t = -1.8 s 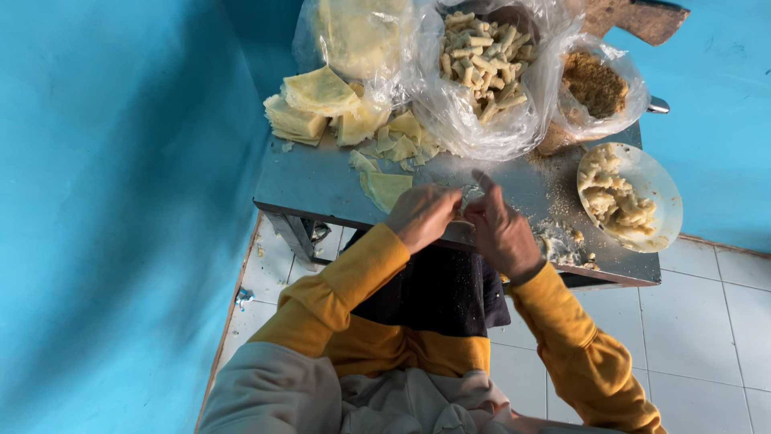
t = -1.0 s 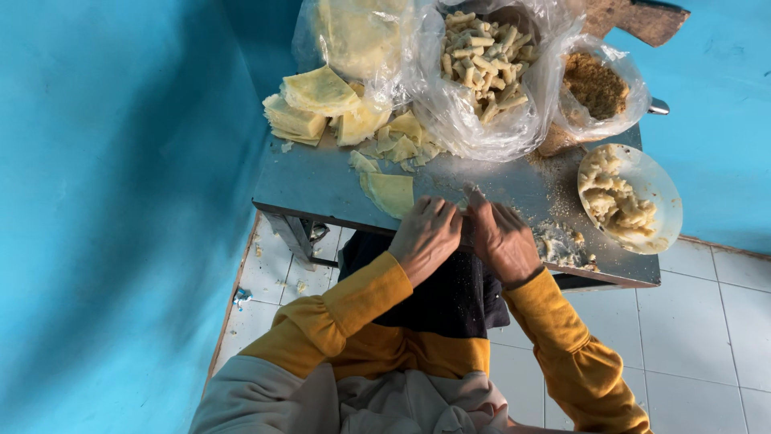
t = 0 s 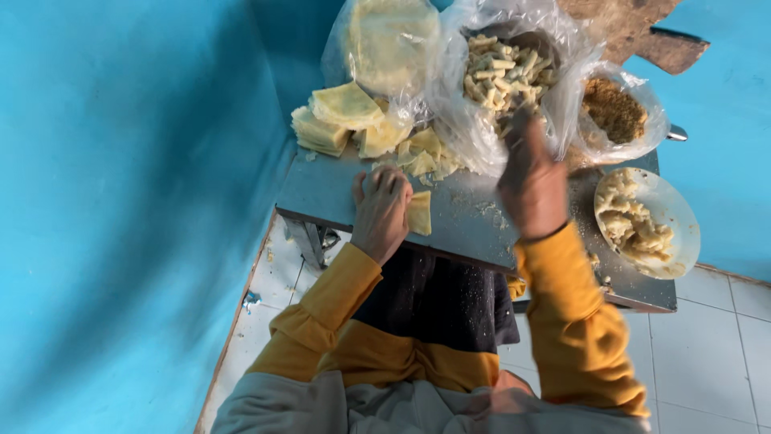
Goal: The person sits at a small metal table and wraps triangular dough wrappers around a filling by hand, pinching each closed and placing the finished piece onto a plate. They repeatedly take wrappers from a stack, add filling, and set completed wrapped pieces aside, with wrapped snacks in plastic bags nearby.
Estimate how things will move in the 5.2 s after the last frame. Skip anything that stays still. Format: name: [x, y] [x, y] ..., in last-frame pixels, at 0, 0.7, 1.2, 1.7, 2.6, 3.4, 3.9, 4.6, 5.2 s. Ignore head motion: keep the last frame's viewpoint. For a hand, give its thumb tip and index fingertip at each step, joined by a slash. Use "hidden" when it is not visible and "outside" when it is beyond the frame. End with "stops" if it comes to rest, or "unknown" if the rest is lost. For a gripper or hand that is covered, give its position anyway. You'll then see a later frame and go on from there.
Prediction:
thin stack of triangular dough wrappers: [416, 212] [470, 220] [417, 206] [408, 203] stops
triangular dough wrapper: hidden hidden [543, 202] [480, 239] stops
left hand: [405, 197]/[409, 191] [474, 226]/[469, 204] [396, 197]/[400, 182] [464, 259]/[461, 248] [461, 259]/[466, 247] [461, 261]/[465, 251] [460, 261]/[465, 251] [460, 248]/[458, 242] [460, 244]/[449, 236]
right hand: [519, 136]/[519, 95] [481, 234]/[506, 198] [548, 211]/[573, 183] [586, 251]/[572, 230] [484, 263]/[490, 223] [559, 222]/[525, 225] [600, 124]/[595, 89] [589, 118]/[606, 85] [522, 197]/[516, 173]

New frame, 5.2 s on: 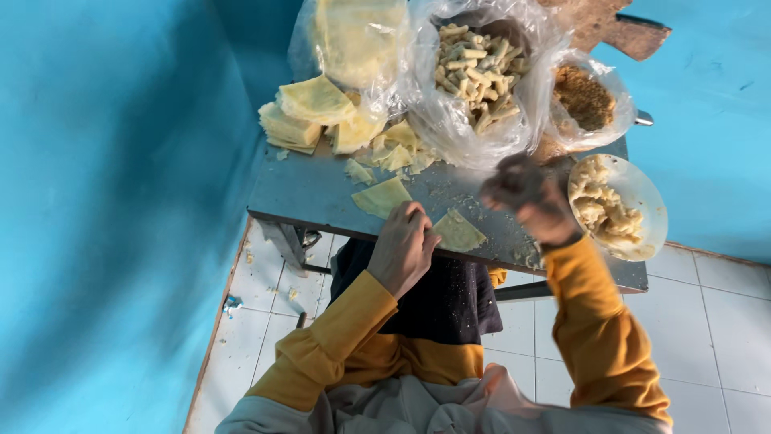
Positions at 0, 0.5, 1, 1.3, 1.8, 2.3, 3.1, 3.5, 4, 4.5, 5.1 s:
thin stack of triangular dough wrappers: [382, 198] [382, 198] [382, 198] [382, 198] [382, 198] [382, 198] [382, 198] [382, 198] [394, 203] [414, 207] [445, 212]
left hand: [439, 237]/[427, 230] [436, 232]/[429, 227] [447, 247]/[452, 236] [444, 246]/[449, 236] [444, 234]/[448, 220] [443, 231]/[446, 222] [440, 232]/[446, 217] [439, 248]/[433, 229] [381, 199]/[376, 186] [400, 192]/[402, 189] [448, 198]/[449, 190]
right hand: [497, 188]/[491, 164] [489, 240]/[486, 225] [489, 234]/[489, 204] [476, 237]/[475, 210] [462, 226]/[459, 186] [466, 225]/[466, 188] [468, 224]/[472, 187] [474, 237]/[464, 202] [476, 199]/[502, 155] [427, 213]/[457, 162] [459, 217]/[496, 169]

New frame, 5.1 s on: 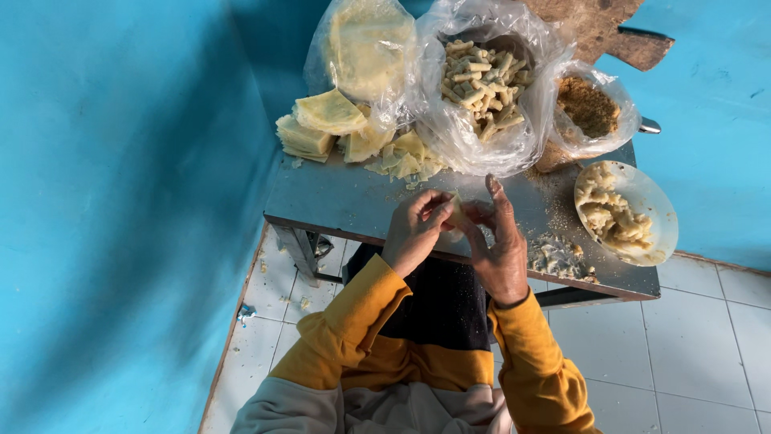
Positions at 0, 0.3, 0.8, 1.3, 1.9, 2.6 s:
thin stack of triangular dough wrappers: [453, 217] [463, 223] [392, 194] [385, 194] stops
triangular dough wrapper: hidden hidden [524, 200] [459, 232] stops
left hand: [457, 205]/[457, 197] [468, 219]/[464, 205] [377, 181]/[383, 166] [446, 262]/[446, 251] [441, 257]/[443, 245] [441, 257]/[443, 247]
right hand: [467, 223]/[501, 176] [481, 220]/[502, 183] [541, 216]/[570, 183] [583, 279]/[556, 248] [579, 266]/[567, 253] [474, 244]/[474, 205]

